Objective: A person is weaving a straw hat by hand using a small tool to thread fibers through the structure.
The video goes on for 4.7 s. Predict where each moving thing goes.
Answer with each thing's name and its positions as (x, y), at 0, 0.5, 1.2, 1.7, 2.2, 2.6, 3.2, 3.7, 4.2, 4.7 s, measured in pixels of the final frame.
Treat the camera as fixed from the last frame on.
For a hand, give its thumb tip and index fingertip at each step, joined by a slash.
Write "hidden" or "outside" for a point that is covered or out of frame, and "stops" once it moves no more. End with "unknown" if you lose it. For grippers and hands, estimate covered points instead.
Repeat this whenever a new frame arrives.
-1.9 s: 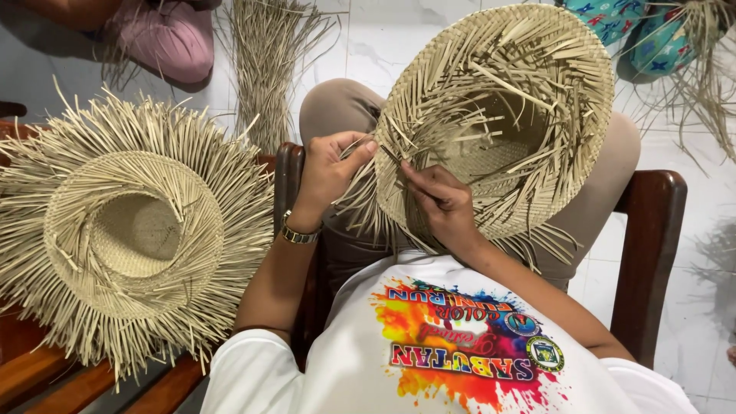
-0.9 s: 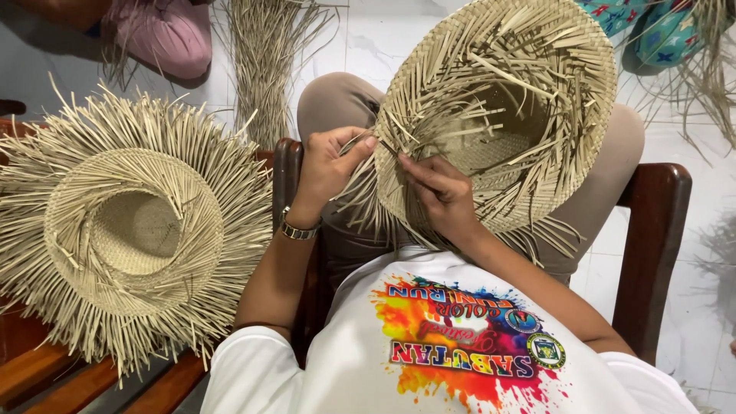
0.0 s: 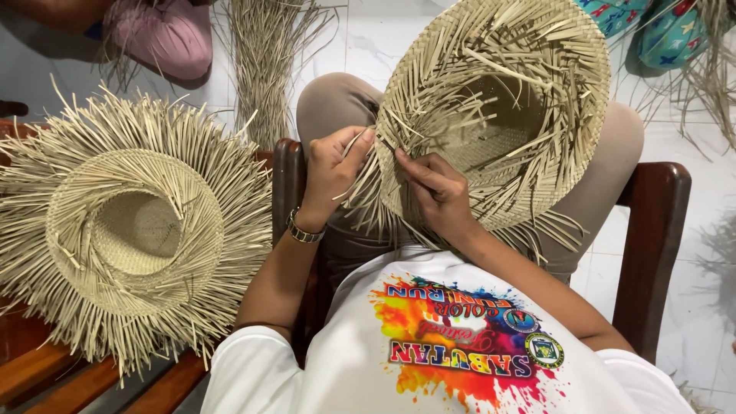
small thin metal weaving tool: (391, 147) (391, 145) (392, 147) (393, 146) (391, 146) (391, 147) (392, 144) (389, 145) (391, 159) (407, 180)
left hand: (368, 134)/(379, 140) (367, 127)/(376, 131) (376, 138)/(386, 147) (376, 139)/(382, 142) (372, 131)/(375, 131) (371, 129)/(371, 127) (383, 143)/(369, 144) (378, 137)/(371, 130) (370, 134)/(368, 127) (371, 132)/(368, 127)
right hand: (409, 170)/(397, 148) (412, 168)/(399, 150) (409, 167)/(396, 149) (403, 169)/(397, 149) (400, 169)/(394, 150) (399, 170)/(392, 151) (402, 166)/(394, 148) (404, 167)/(392, 147) (414, 182)/(398, 163) (420, 190)/(404, 187)

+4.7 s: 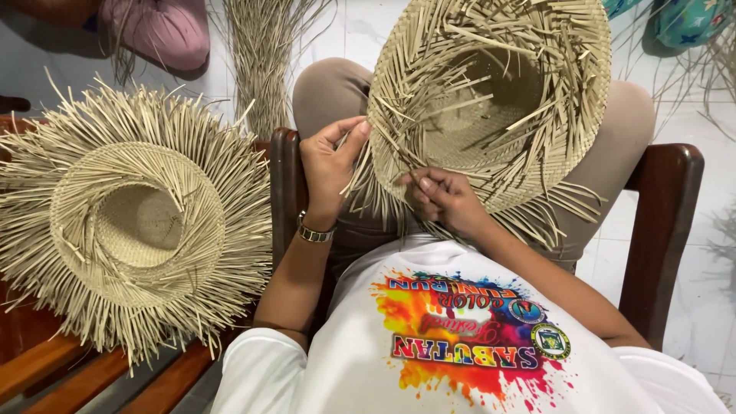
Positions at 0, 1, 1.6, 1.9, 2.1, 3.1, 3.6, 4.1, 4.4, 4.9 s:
woven straw hat with a mostly finished brim: (489, 94) (489, 99) (485, 104) (488, 112) (487, 113) (488, 110) (485, 110) (485, 110) (485, 106) (482, 91)
small thin metal weaving tool: (407, 169) (436, 166) (427, 172) (420, 172) (420, 171) (418, 173) (415, 173) (414, 177) (413, 160) (401, 127)
left hand: (367, 120)/(365, 116) (371, 121)/(370, 114) (369, 123)/(368, 118) (370, 103)/(370, 98) (368, 102)/(371, 96) (367, 121)/(366, 112) (345, 96)/(345, 89) (363, 135)/(362, 130) (362, 135)/(367, 125) (361, 129)/(364, 117)
right hand: (421, 179)/(404, 177) (421, 172)/(435, 163) (424, 179)/(434, 168) (425, 180)/(434, 177) (422, 182)/(433, 177) (424, 183)/(429, 175) (422, 181)/(429, 178) (422, 189)/(428, 176) (405, 174)/(402, 151) (380, 135)/(404, 141)

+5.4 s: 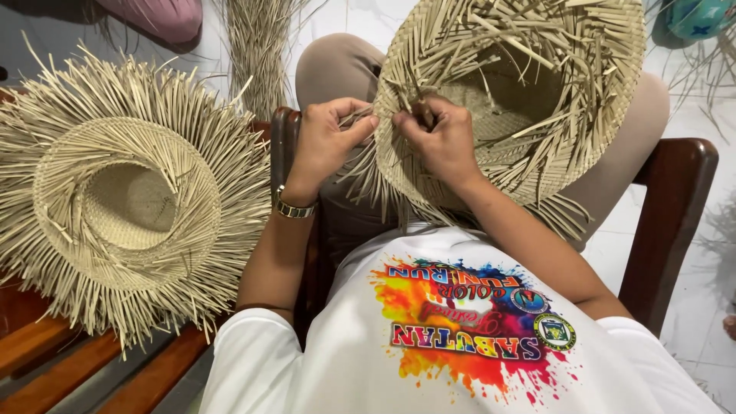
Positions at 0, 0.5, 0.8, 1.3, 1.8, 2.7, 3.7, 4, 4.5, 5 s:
small thin metal weaving tool: (421, 113) (414, 131) (417, 118) (407, 121) (403, 127) (399, 128) stops
left hand: (377, 119)/(378, 109) (380, 127)/(383, 114) (378, 127)/(383, 114) (382, 124)/(383, 114) (379, 124)/(380, 114) (384, 120)/(387, 116) (377, 115)/(385, 114) (374, 114)/(381, 113) (378, 121)/(385, 122) (385, 132)/(390, 129)
right hand: (393, 122)/(406, 130) (394, 136)/(401, 124) (393, 131)/(398, 129) (422, 150)/(406, 124) (430, 156)/(412, 132) (437, 159)/(410, 133) (422, 155)/(406, 132) (420, 154)/(404, 131) (424, 151)/(403, 129) (414, 154)/(406, 134)

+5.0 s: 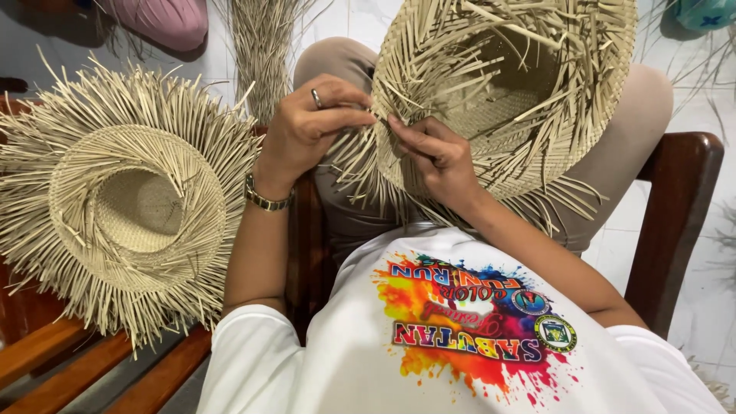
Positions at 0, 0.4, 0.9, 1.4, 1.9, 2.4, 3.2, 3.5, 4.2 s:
left hand: (369, 121)/(375, 118) (353, 111)/(350, 111) (348, 98)/(348, 103) (365, 106)/(361, 104) (365, 104)/(364, 107) (368, 105)/(364, 108) (370, 104)/(362, 101) (372, 112)/(356, 100) (369, 108)/(350, 97)

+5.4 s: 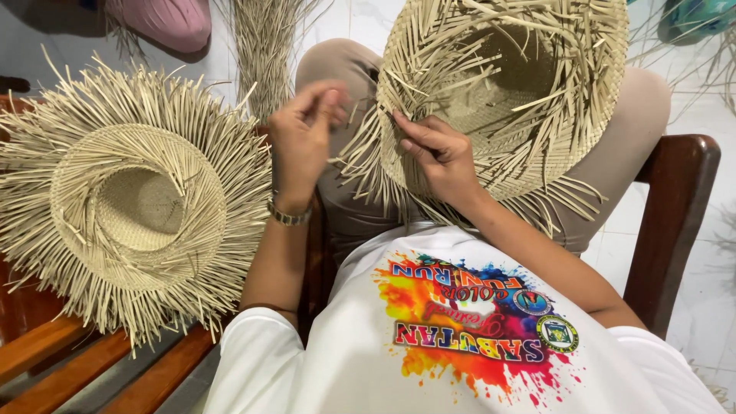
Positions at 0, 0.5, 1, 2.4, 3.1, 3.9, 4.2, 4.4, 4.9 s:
small thin metal weaving tool: (390, 114) (389, 114) (392, 126) (392, 128) (392, 130) (393, 130) (395, 131) stops
left hand: (328, 92)/(344, 89) (361, 115)/(358, 107) (371, 105)/(365, 90) (370, 105)/(343, 82) (371, 105)/(347, 87) (377, 121)/(372, 126) (373, 116)/(374, 113) stops
right hand: (401, 140)/(396, 116) (399, 145)/(397, 119) (393, 143)/(391, 116) (398, 146)/(398, 132) (400, 145)/(398, 133) (399, 145)/(397, 133) (399, 146)/(397, 135) (400, 151)/(394, 137) (407, 155)/(397, 136)

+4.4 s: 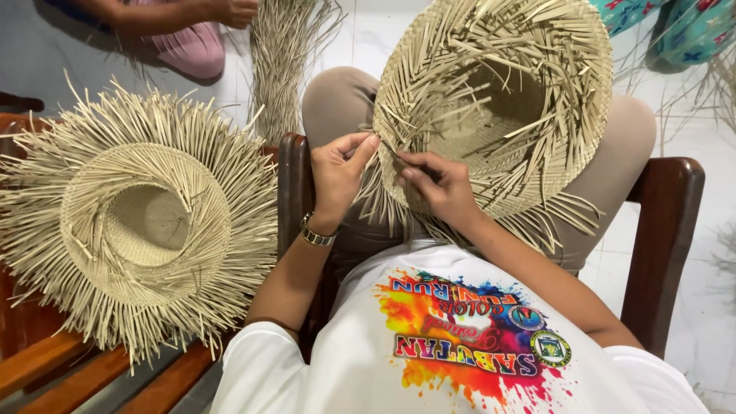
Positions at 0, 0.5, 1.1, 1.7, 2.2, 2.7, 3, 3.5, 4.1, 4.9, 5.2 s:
small thin metal weaving tool: (394, 154) (399, 152) (419, 175) (443, 140) (443, 147) (465, 143) (395, 143) (390, 144) stops
right hand: (401, 169)/(396, 155) (408, 172)/(399, 154) (406, 184)/(405, 172) (442, 160)/(447, 164) (444, 170)/(446, 170) (456, 165)/(456, 140) (431, 167)/(400, 144) (429, 177)/(397, 147) stops

